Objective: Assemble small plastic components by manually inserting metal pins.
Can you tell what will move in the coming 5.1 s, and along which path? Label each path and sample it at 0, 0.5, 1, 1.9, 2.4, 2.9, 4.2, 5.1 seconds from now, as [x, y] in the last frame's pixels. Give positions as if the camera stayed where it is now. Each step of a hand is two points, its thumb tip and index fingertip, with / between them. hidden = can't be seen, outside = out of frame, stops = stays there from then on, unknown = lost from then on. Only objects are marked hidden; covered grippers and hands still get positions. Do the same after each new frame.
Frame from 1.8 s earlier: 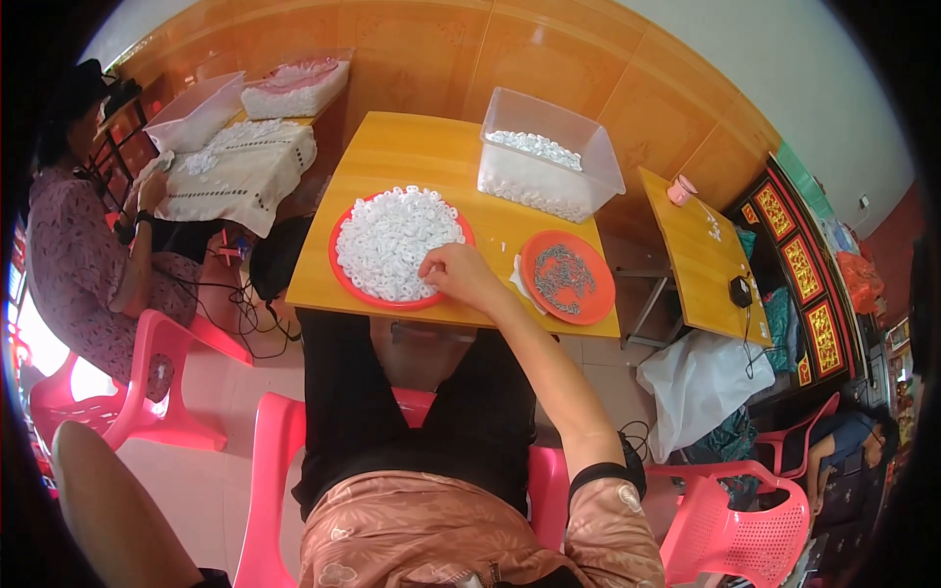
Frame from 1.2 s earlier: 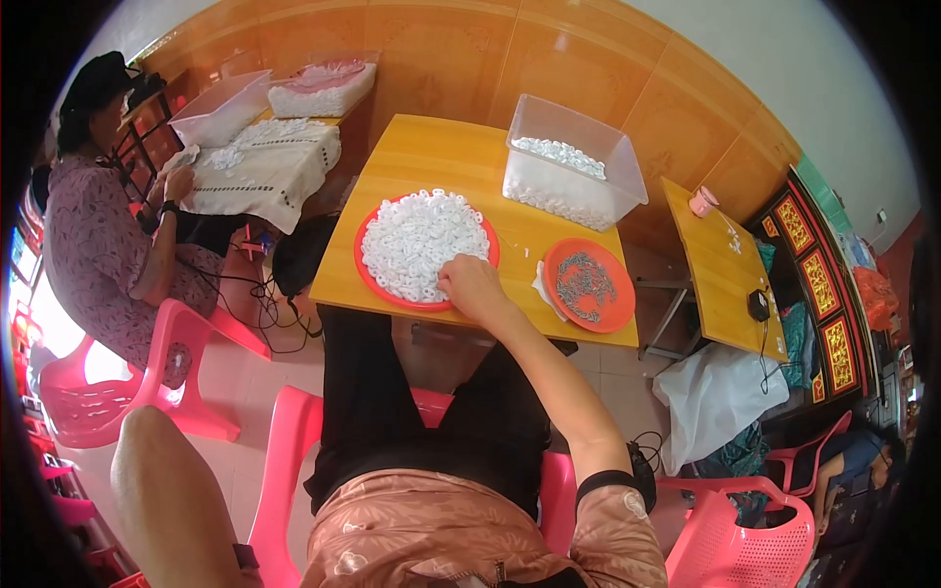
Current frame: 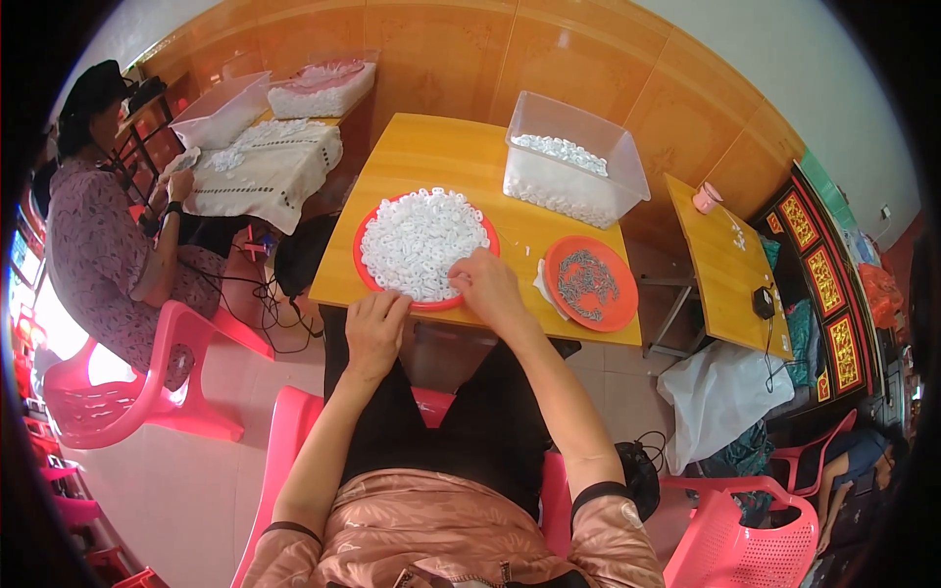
left hand: [406, 313]/[410, 300] [391, 312]/[395, 300] [388, 311]/[389, 299] [387, 312]/[385, 299] [395, 315]/[386, 299] [429, 324]/[417, 290] [443, 323]/[426, 289] [429, 286]/[429, 282]
right hand: [461, 280]/[461, 277] [441, 288]/[450, 285] [432, 283]/[442, 280] [516, 274]/[519, 275] [462, 278]/[462, 276] [454, 272]/[454, 271] [458, 279]/[457, 280] [454, 285]/[453, 280]

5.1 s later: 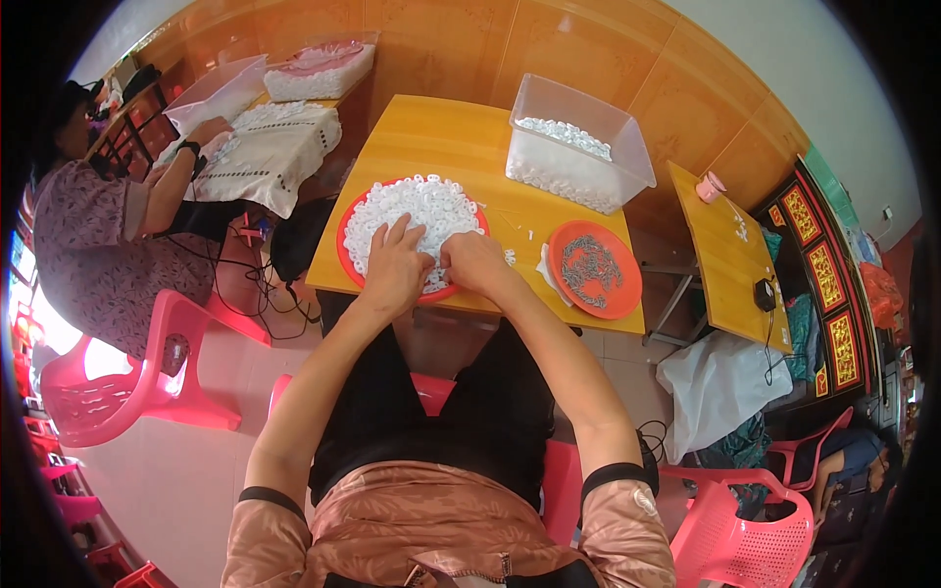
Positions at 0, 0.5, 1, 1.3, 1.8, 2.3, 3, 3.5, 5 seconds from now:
left hand: [430, 270]/[430, 266] [430, 266]/[430, 263] [442, 254]/[439, 253] [454, 257]/[453, 259] [436, 268]/[429, 265] [432, 262]/[433, 258] [438, 268]/[429, 263] [418, 248]/[412, 244] [462, 261]/[467, 252]
right hand: [455, 269]/[454, 264] [488, 264]/[492, 262] [475, 253]/[476, 247] [465, 257]/[470, 252] [499, 274]/[509, 273] [471, 262]/[472, 262] [457, 255]/[459, 259] [460, 256]/[458, 257] [505, 260]/[511, 264]

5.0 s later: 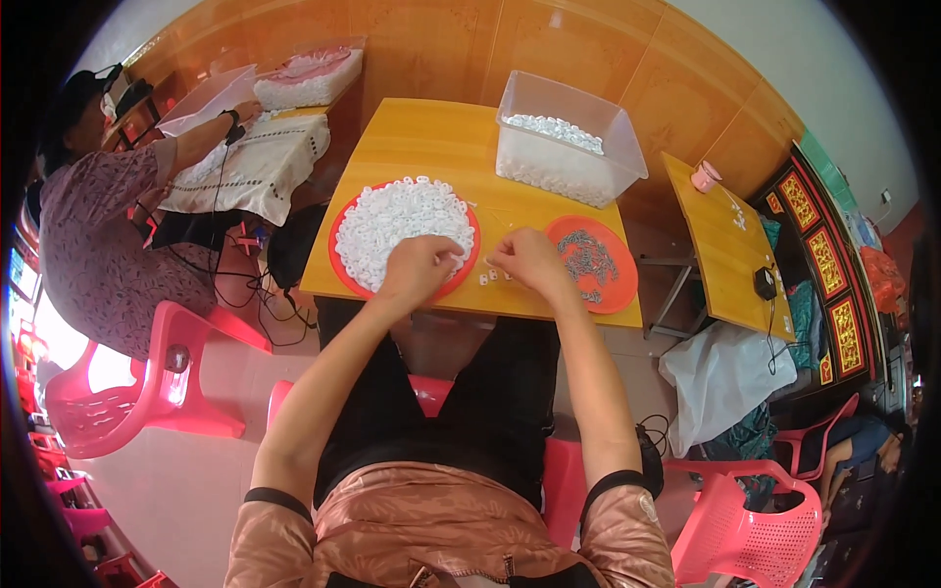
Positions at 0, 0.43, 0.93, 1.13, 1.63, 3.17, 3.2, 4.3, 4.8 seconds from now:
small white plastic piece: hidden hidden hidden hidden hidden [387, 253] [386, 253] [434, 245] [436, 269]
left hand: [453, 262]/[458, 252] [493, 264]/[495, 259] [417, 268]/[419, 258] [422, 271]/[426, 260] [433, 271]/[429, 258] [386, 243]/[393, 240] [385, 243]/[394, 239] [432, 253]/[436, 243] [440, 298]/[444, 280]
right hand: [497, 259]/[503, 263] [514, 256]/[519, 259] [490, 247]/[496, 250] [484, 251]/[490, 254] [477, 258]/[484, 262] [437, 263]/[437, 265] [437, 263]/[438, 264] [502, 254]/[505, 250] [521, 250]/[522, 246]

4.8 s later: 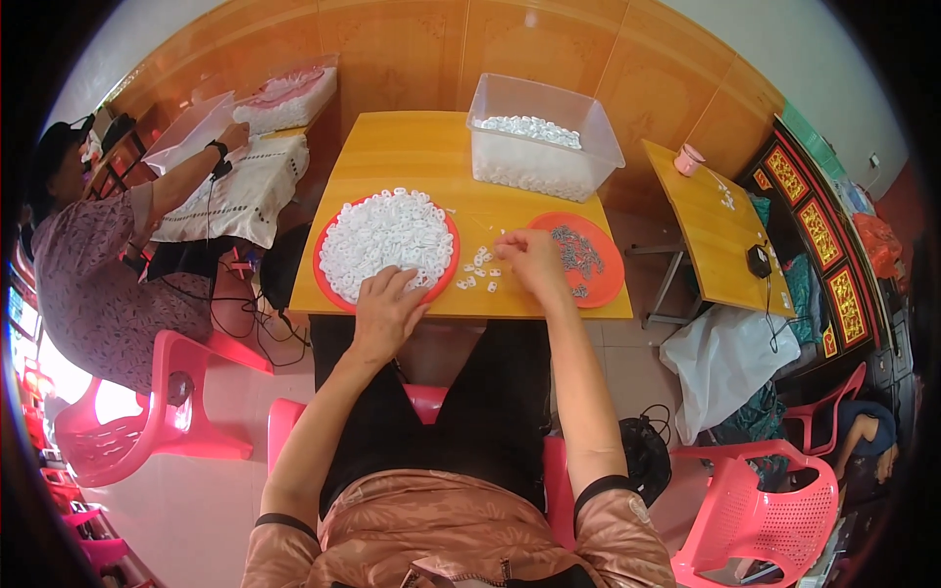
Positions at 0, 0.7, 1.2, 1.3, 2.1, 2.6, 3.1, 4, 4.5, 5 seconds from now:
small white plastic piece: [418, 278] [424, 314] [432, 333] [433, 333] hidden hidden [440, 350] [444, 345] [412, 342] [409, 342]
left hand: [425, 306]/[427, 289] [428, 319]/[427, 304] [431, 335]/[432, 326] [434, 338]/[436, 329] [440, 345]/[441, 338] unknown
right hand: [502, 251]/[503, 248] [438, 307]/[436, 292] [572, 254]/[578, 253] [586, 257]/[591, 257] [601, 279]/[620, 258] [559, 277]/[563, 276] [580, 272]/[581, 272] [570, 273]/[576, 269] [438, 341]/[435, 330] [434, 347]/[431, 320]

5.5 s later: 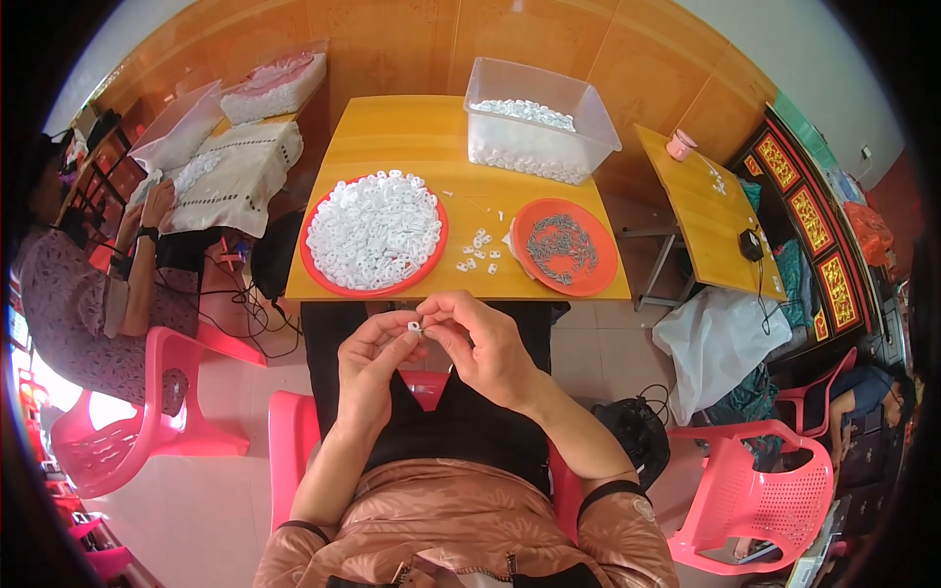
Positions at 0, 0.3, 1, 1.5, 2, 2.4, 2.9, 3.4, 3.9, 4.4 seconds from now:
right hand: [438, 329]/[438, 309] [437, 327]/[444, 313] [437, 324]/[448, 315] [444, 322]/[446, 314] [432, 334]/[435, 331] [433, 334]/[436, 330] [493, 243]/[496, 245] [480, 236]/[486, 238] stops

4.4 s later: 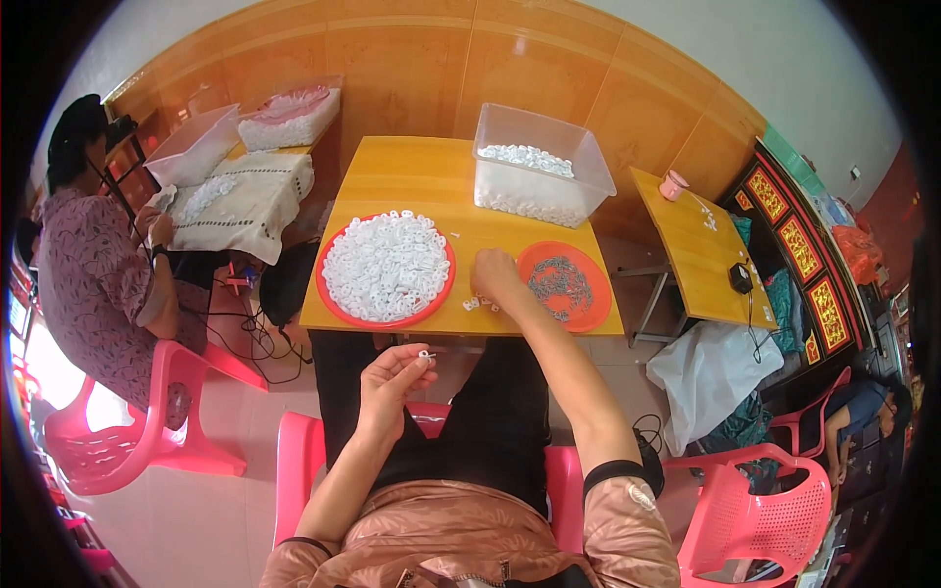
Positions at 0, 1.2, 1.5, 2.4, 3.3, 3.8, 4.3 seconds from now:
white plastic cap piece: hidden [431, 352] [431, 355] [417, 346] [402, 358] [403, 352] [426, 362]
right hand: [483, 275]/[487, 273] [440, 348]/[426, 337] [440, 353]/[426, 338] [430, 351]/[430, 352] [414, 360]/[415, 377] [410, 367]/[408, 352] [420, 374]/[432, 361]

